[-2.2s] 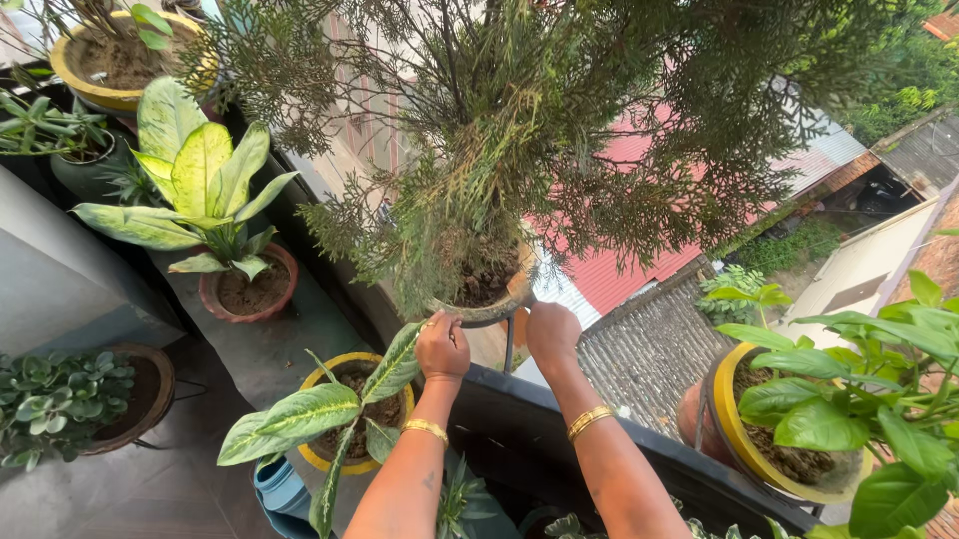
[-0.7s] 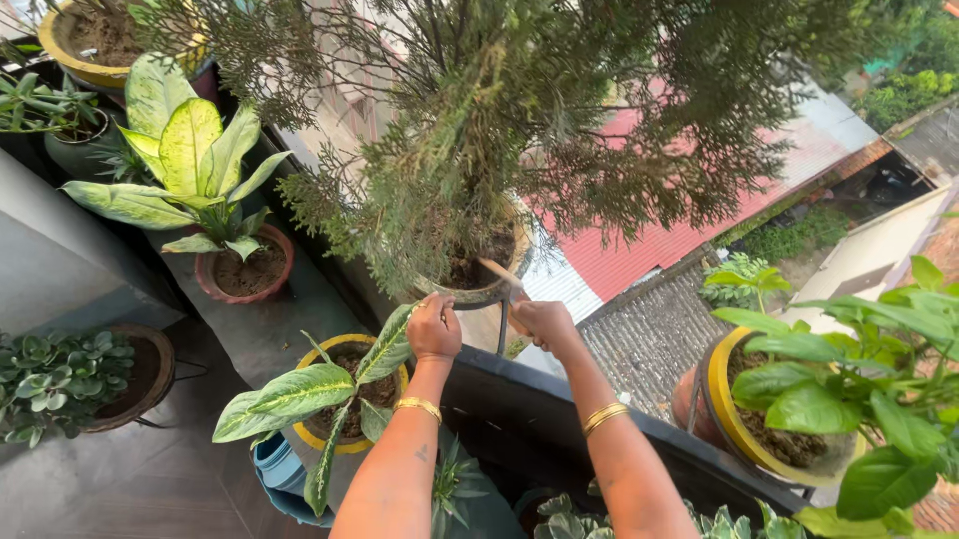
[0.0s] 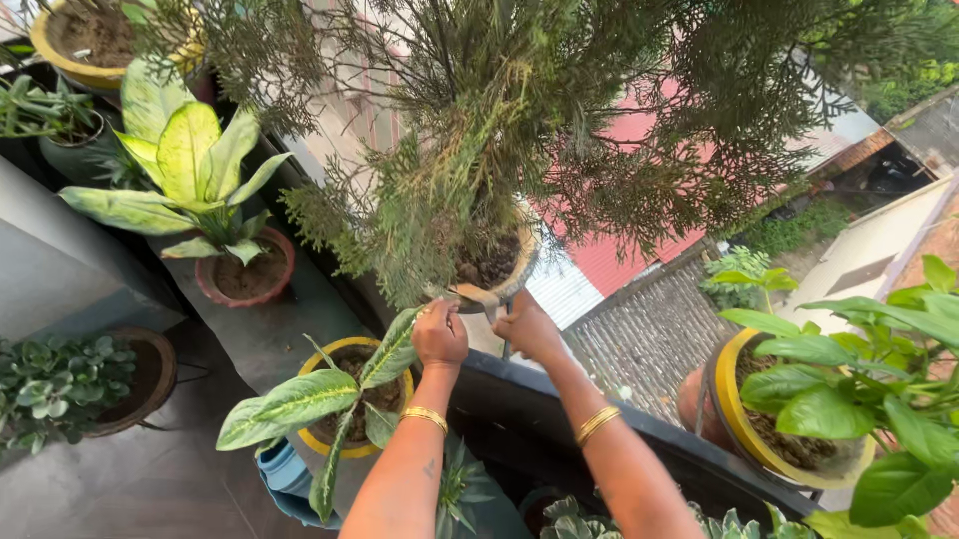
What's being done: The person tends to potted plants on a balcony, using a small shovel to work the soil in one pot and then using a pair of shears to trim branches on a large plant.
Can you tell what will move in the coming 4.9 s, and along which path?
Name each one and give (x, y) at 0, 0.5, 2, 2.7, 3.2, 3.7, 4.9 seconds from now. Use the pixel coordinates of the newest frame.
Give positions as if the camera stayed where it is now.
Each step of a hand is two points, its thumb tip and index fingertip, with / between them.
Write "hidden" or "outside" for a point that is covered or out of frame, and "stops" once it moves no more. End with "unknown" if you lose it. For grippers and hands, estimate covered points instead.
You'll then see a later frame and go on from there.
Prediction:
small metal garden trowel: (485, 301) (475, 303) (464, 305) (488, 305) (478, 299) (502, 300) (500, 301)
left hand: (451, 312)/(456, 303) (446, 315)/(445, 296) (447, 318)/(448, 308) (449, 319)/(450, 313) (449, 317)/(450, 312) (450, 318)/(451, 314) (450, 322)/(452, 322)
right hand: (495, 325)/(500, 328) (488, 328)/(505, 335) (474, 324)/(471, 329) (521, 317)/(532, 314) (483, 341)/(492, 329) (539, 313)/(549, 306) (513, 322)/(519, 323)

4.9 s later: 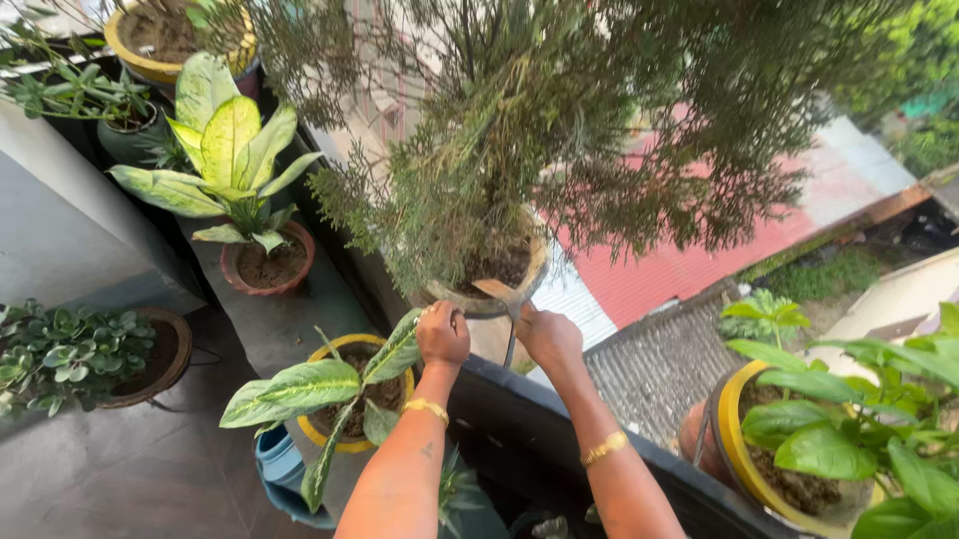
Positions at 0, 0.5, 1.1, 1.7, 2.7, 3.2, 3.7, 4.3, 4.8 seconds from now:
small metal garden trowel: (506, 296) (510, 285) (492, 312) (452, 337) (389, 220) (412, 246) (398, 258) (328, 324) (257, 391)
left hand: (457, 311)/(458, 311) (457, 309)/(458, 308) (458, 313)/(458, 312) (430, 390)/(443, 399) (369, 233)/(368, 238) (384, 259)/(386, 263) (368, 281)/(376, 272) (306, 363)/(317, 333) (230, 418)/(254, 407)
right hand: (517, 317)/(523, 320) (524, 324)/(530, 321) (497, 346)/(506, 344) (440, 390)/(431, 384) (426, 304)/(436, 311) (424, 297)/(430, 309) (426, 313)/(432, 310) (399, 456)/(407, 434) outside/(324, 515)

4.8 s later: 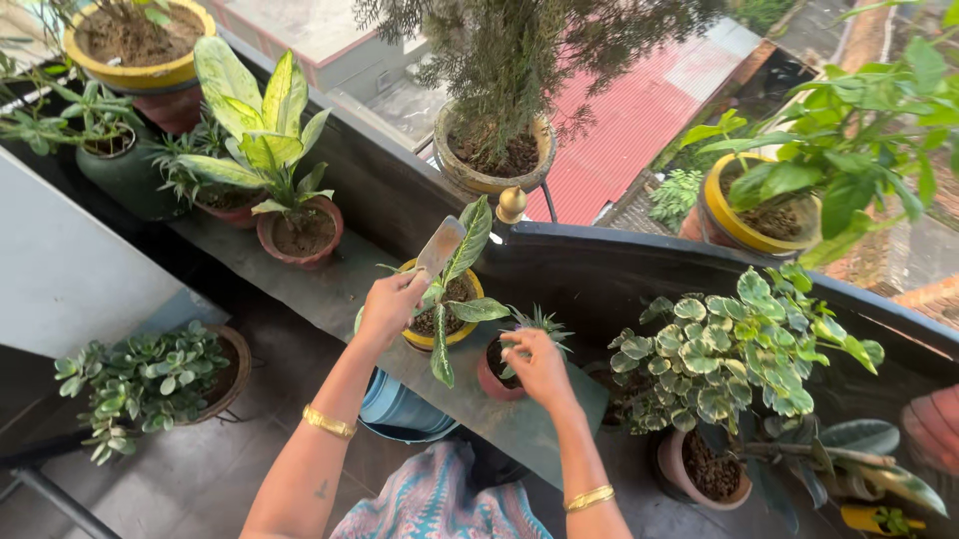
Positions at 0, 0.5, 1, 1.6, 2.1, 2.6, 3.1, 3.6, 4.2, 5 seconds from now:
small metal garden trowel: (433, 258) (403, 256) (420, 220) (406, 175) (442, 141) (457, 139) (460, 152) (456, 134) (459, 151) (461, 139)
left hand: (427, 278)/(430, 276) (390, 277)/(399, 287) (393, 252)/(407, 245) (379, 210)/(393, 194) (412, 166)/(422, 159) (447, 160)/(445, 163) (435, 167)/(433, 168) (436, 148)/(438, 151) (434, 166)/(438, 164) (440, 160)/(439, 162)
right hand: (506, 354)/(504, 337) (468, 347)/(468, 330) (478, 274)/(481, 262) (531, 166)/(536, 169) (530, 173)/(536, 182) (536, 175)/(542, 177) (507, 185)/(513, 185) (475, 199)/(496, 174) stops

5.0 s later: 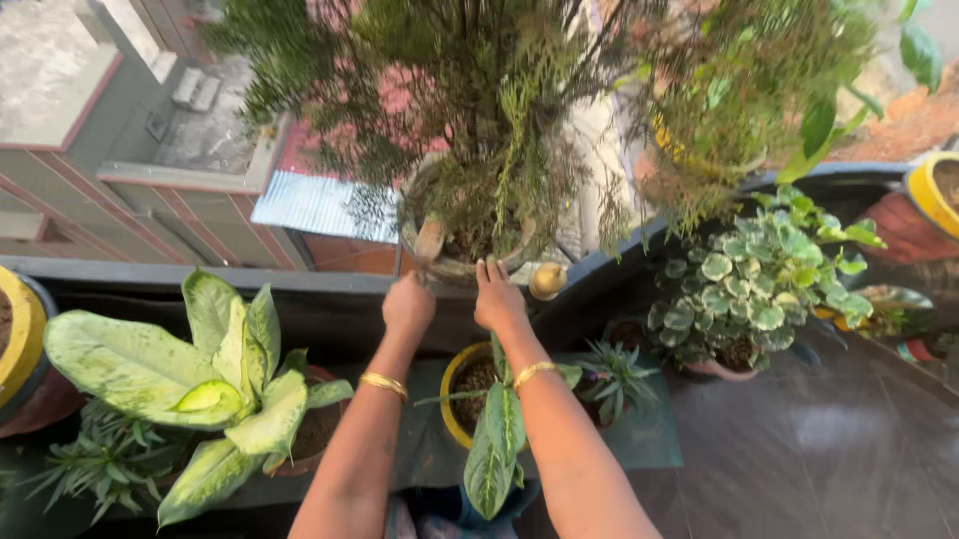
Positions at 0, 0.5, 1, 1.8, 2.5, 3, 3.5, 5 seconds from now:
small metal garden trowel: (427, 247) (425, 239) (418, 240) (431, 211) (423, 240) (406, 237) hidden (415, 249)
left hand: (423, 284)/(417, 284) (422, 271)/(416, 269) (421, 266)/(409, 272) (440, 255)/(434, 255) (425, 273)/(421, 274) (414, 250)/(412, 256) (417, 228)/(408, 227) (400, 259)/(397, 261)

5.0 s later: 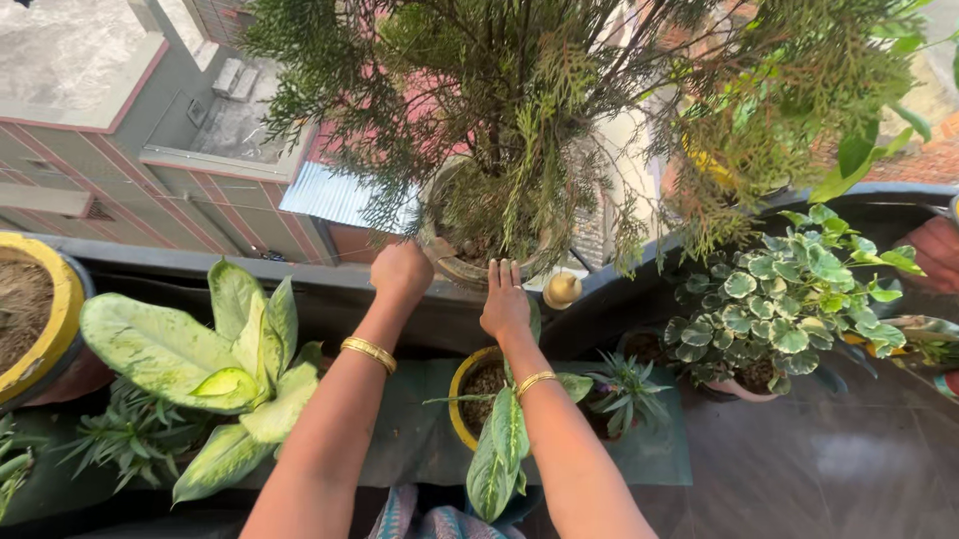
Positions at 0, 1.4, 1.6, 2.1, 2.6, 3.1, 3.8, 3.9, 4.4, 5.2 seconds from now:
small metal garden trowel: (435, 249) (426, 231) (425, 236) (431, 247) (440, 253) (448, 258) (447, 254) (450, 255) (462, 262) (481, 272)
left hand: (419, 257)/(416, 259) (412, 237)/(411, 231) (406, 249)/(404, 249) (427, 261)/(415, 262) (447, 246)/(438, 248) (436, 286)/(436, 284) (435, 262)/(430, 263) (442, 250)/(439, 253) (428, 262)/(424, 265) (487, 316)/(494, 314)
right hand: (494, 304)/(496, 260) (492, 305)/(495, 258) (492, 309)/(495, 258) (492, 306)/(490, 258) (493, 307)/(492, 262) (492, 311)/(494, 258) (491, 308)/(490, 257) (490, 309)/(491, 258) (489, 306)/(493, 256) (476, 292)/(485, 282)

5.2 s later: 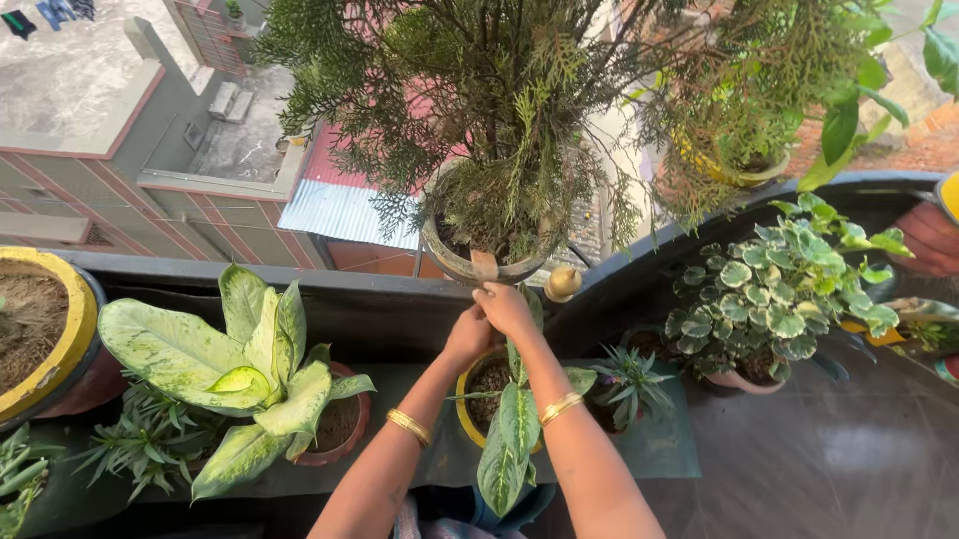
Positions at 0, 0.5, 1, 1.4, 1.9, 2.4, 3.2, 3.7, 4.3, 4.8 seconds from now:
small metal garden trowel: (484, 273) (513, 265) (513, 268) (517, 265) (499, 243) (475, 249) (491, 245) (500, 265) (544, 245) (547, 256)
left hand: (492, 314)/(498, 312) (467, 299)/(470, 264) (468, 301)/(467, 265) (463, 300)/(465, 265) (467, 291)/(465, 265) (468, 292)/(465, 267) stops
right hand: (480, 292)/(488, 282) (535, 262)/(546, 270) (523, 282)/(538, 283) (523, 284)/(529, 283) (506, 280)/(511, 281) (486, 272)/(493, 271) (504, 271)/(513, 270) (514, 284)/(522, 284) (543, 252)/(549, 254) (547, 278)/(559, 274)

